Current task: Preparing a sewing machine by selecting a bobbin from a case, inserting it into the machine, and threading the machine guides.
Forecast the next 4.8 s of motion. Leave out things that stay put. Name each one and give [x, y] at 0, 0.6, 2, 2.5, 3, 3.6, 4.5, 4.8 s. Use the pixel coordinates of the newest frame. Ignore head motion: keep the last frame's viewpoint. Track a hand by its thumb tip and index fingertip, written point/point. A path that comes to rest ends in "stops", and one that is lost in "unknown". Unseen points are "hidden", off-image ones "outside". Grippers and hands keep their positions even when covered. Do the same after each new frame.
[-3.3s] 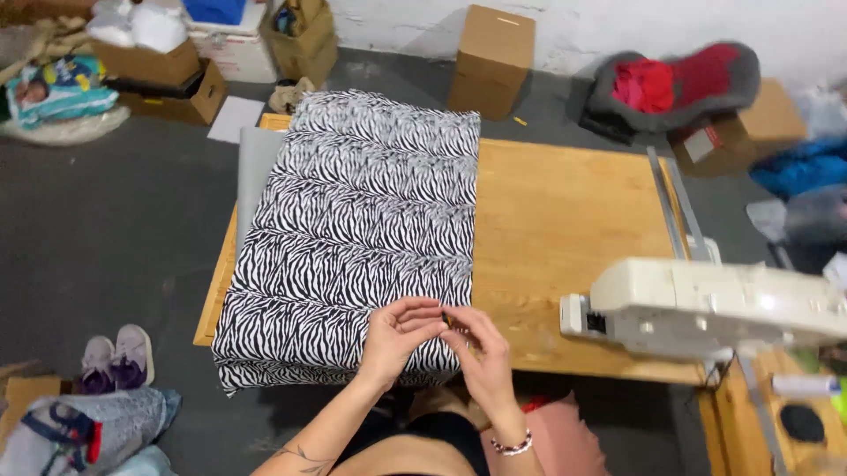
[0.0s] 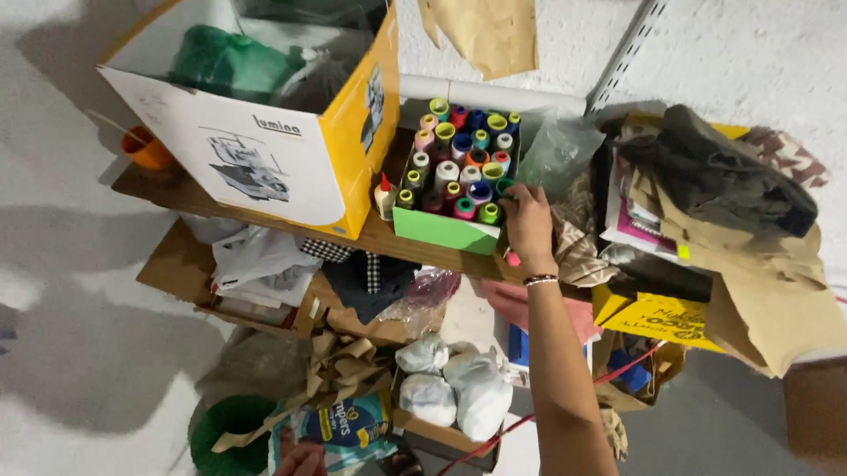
dark thread cone with green core: [507, 189] [520, 169] [493, 195] [493, 195] hidden hidden hidden hidden
left hand: [315, 450]/[324, 453] [325, 432]/[322, 424] [341, 457]/[342, 447] outside outside outside outside unknown
right hand: [505, 200]/[508, 194] [554, 158]/[550, 167] [435, 341]/[440, 359] outside outside unknown

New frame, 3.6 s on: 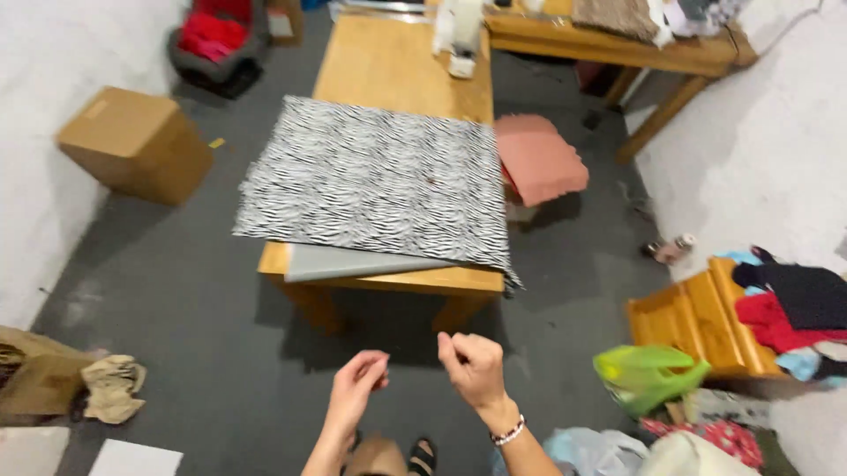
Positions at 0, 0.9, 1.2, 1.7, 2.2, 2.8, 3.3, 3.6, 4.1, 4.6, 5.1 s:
small bobbin with dark thread: [431, 180] [452, 157] [519, 102] outside outside outside outside outside outside outside outside
left hand: [381, 363]/[386, 361] [431, 193]/[426, 186] [475, 162]/[468, 163] [603, 63]/[594, 63] outside outside outside outside outside/[543, 0] outside outside/[513, 0]
right hand: [440, 338]/[464, 367] [585, 177]/[606, 189] [618, 127]/[639, 136] [617, 51]/[609, 38] outside outside outside outside outside outside outside

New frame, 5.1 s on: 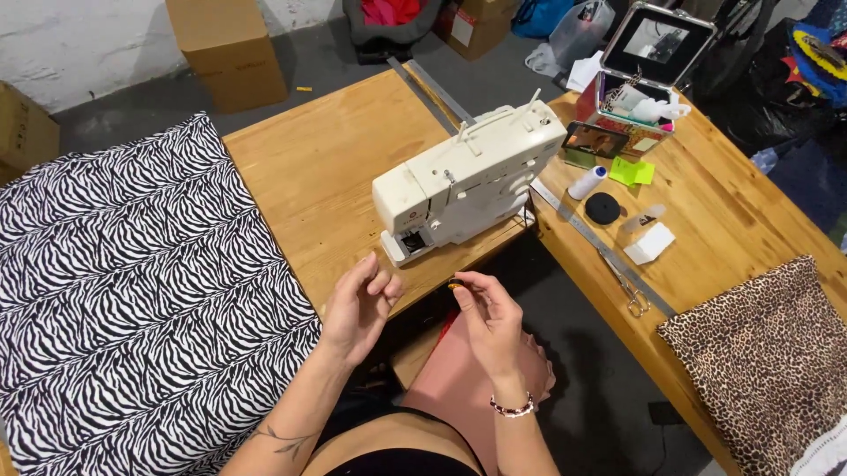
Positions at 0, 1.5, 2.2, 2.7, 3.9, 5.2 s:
small bobbin with dark thread: [454, 283] [409, 256] hidden hidden hidden [410, 244]
left hand: [371, 254]/[365, 285] [408, 259]/[404, 260] [405, 249]/[405, 250] [406, 257]/[406, 255] stops
right hand: [459, 287]/[456, 274] [412, 261]/[413, 252] [424, 246]/[427, 252] [428, 250]/[428, 249] [440, 253]/[438, 251] [432, 241]/[437, 249]

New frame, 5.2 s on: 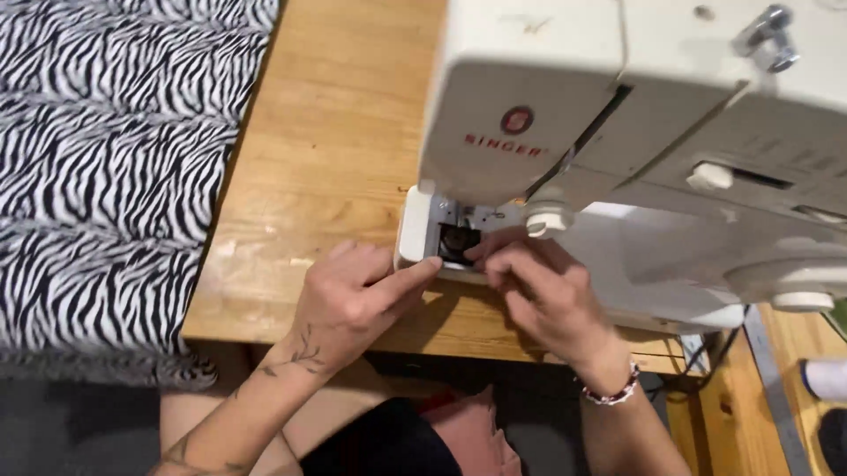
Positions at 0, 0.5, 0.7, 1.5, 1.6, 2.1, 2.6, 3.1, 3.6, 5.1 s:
left hand: [421, 264]/[436, 263] [426, 269]/[443, 262] [424, 270]/[440, 265] [420, 246]/[422, 247] [421, 234]/[424, 238] [453, 197]/[450, 202] [464, 175]/[431, 181] [471, 175]/[432, 170] [447, 180]/[442, 168] [296, 371]/[308, 263]
right hand: [499, 267]/[499, 289] [491, 251]/[490, 275] [494, 252]/[490, 277] [503, 262]/[494, 267] [499, 262]/[494, 267] [510, 252]/[501, 261] [498, 253]/[493, 259] [497, 250]/[495, 263] [510, 240]/[511, 266] [478, 287]/[506, 274]

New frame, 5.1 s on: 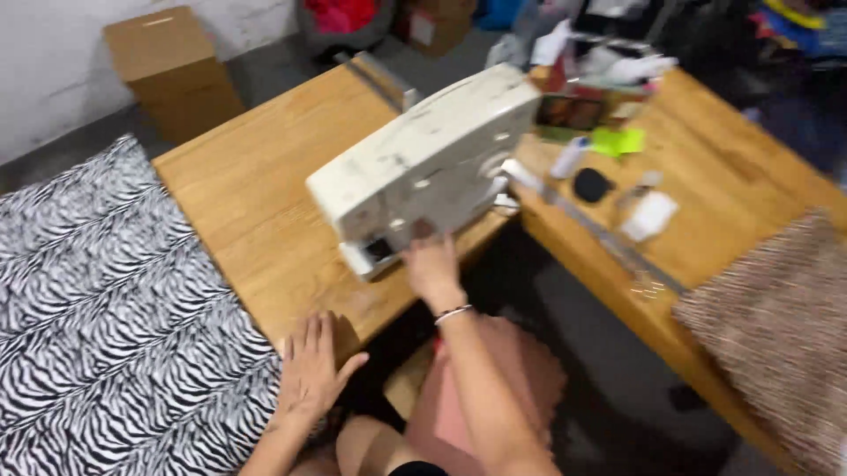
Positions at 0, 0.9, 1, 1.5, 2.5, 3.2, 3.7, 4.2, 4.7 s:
metal scissors: [635, 274] [635, 274] [635, 274] [635, 274] [635, 274] [652, 265] outside outside outside
left hand: [366, 356]/[329, 312] outside outside outside [825, 381]/[771, 363] [655, 266]/[646, 280] outside outside outside
right hand: [406, 256]/[412, 240] outside outside outside outside outside outside outside outside

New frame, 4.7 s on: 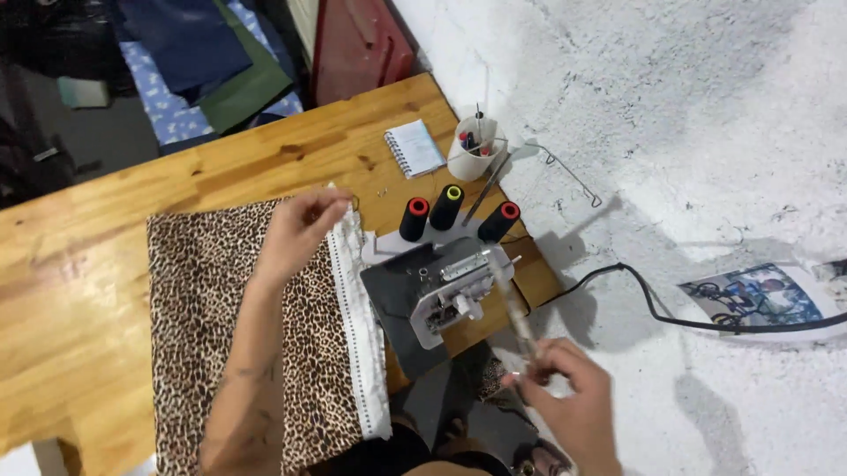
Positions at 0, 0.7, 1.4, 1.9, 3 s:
metal scissors: [517, 317] [525, 243] [503, 229] [552, 289] outside
black thread cone with yellow core: [447, 208] [447, 208] [450, 207] [424, 137] outside
left hand: [349, 212]/[358, 205] [440, 210]/[461, 186] [443, 217]/[470, 196] [407, 139]/[415, 123] outside
right hand: [505, 381]/[520, 377] [528, 282]/[560, 294] [512, 271]/[533, 286] [549, 330]/[573, 360] outside

